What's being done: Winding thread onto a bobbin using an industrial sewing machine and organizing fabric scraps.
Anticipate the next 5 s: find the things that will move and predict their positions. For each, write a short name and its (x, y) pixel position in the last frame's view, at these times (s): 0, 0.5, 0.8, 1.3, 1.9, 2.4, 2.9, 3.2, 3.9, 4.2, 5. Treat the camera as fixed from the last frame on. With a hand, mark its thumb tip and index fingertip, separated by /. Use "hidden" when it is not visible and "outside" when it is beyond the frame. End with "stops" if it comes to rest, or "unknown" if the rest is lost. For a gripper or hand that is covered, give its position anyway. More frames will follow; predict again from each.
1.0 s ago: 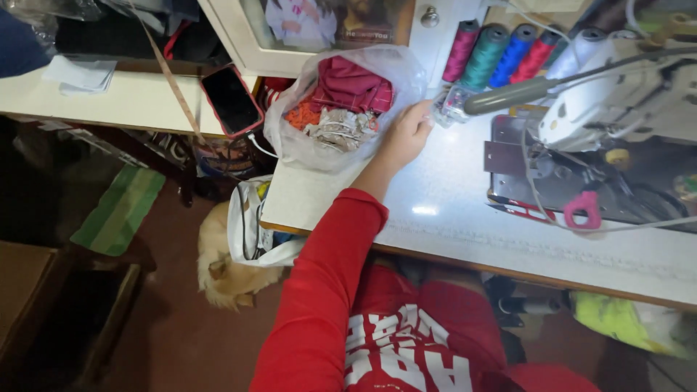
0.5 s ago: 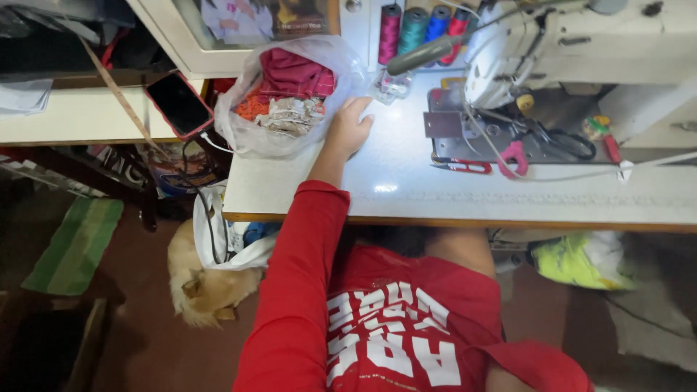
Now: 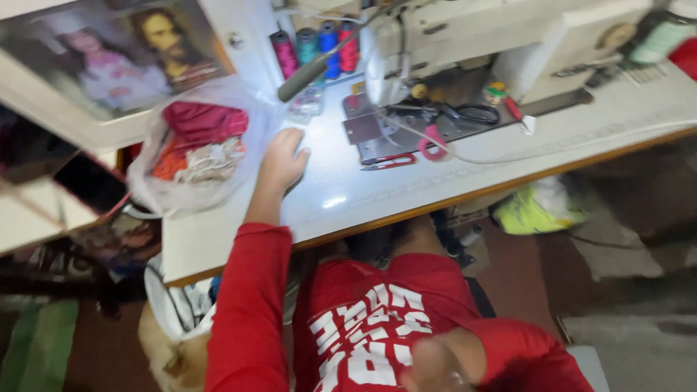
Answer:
small clear plastic bobbin box: (306, 103) (306, 103) (306, 103) (306, 103) (306, 103) (306, 103) (308, 97) (297, 98) (279, 96) stops
large scissors with pink and black handles: (438, 120) (438, 120) (438, 120) (438, 120) (438, 120) (438, 120) (438, 120) (438, 120) (438, 120) (454, 122) (505, 176)
left hand: (308, 148)/(305, 131) (331, 155)/(321, 128) (334, 142)/(321, 116) (334, 138)/(323, 112) (322, 131)/(305, 105) (312, 130)/(298, 118) (291, 119)/(288, 102) (287, 111)/(277, 96) (314, 122)/(301, 101) (318, 125)/(302, 100) (316, 128)/(301, 95)
right hand: outside (436, 230)/(434, 230) (546, 139)/(549, 132) (541, 133)/(564, 115) (498, 147)/(496, 151) (345, 129)/(336, 128) (310, 100)/(320, 73) (307, 115)/(301, 92) (410, 163)/(415, 149) (451, 144)/(465, 116) (537, 204)/(526, 195)

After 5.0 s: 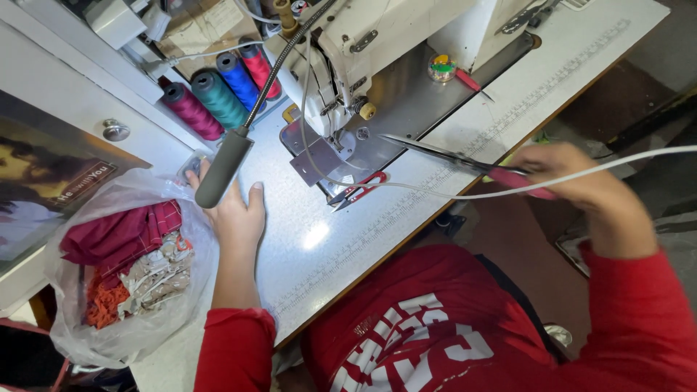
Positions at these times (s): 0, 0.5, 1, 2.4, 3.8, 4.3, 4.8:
large scissors with pink and black handles: (479, 167) (611, 104) (563, 62) (537, 71) stops
left hand: (256, 186)/(223, 156) (257, 184)/(237, 165) (257, 182)/(238, 164) (259, 187)/(219, 161) (259, 186)/(214, 161) (255, 182)/(246, 179) (253, 189)/(251, 178)
right hand: (521, 184)/(506, 176) (624, 132)/(630, 122) (543, 86)/(560, 83) (379, 341)/(369, 337) (502, 84)/(505, 53) (536, 63)/(559, 57) (467, 150)/(507, 131)

